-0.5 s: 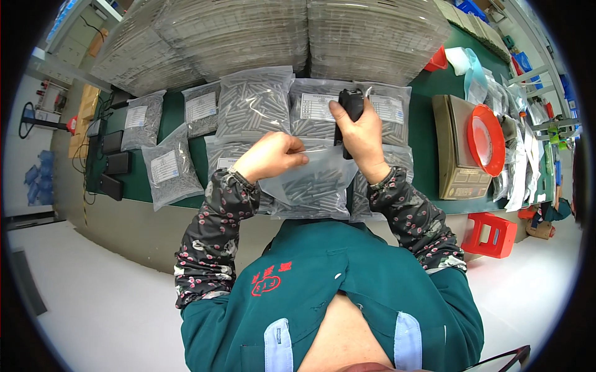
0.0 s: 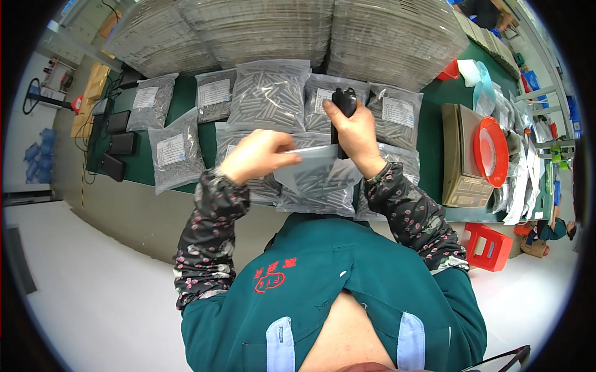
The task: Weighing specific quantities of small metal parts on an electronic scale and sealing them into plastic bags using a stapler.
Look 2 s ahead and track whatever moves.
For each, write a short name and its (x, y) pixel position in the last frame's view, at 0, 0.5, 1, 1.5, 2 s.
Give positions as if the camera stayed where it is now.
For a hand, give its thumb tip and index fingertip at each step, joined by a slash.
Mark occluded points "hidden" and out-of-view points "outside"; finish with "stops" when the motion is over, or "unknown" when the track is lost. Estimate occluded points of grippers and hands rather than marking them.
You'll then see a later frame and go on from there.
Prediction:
black handheld stapler: (343, 114) (300, 117) (272, 123) (361, 97) (398, 152)
left hand: (297, 161)/(288, 154) (284, 160)/(277, 162) (263, 166)/(262, 161) (292, 195)/(268, 159) (308, 202)/(298, 171)
right hand: (323, 105)/(333, 106) (281, 108)/(294, 107) (251, 116)/(268, 115) (361, 73)/(357, 72) (354, 190)/(351, 151)

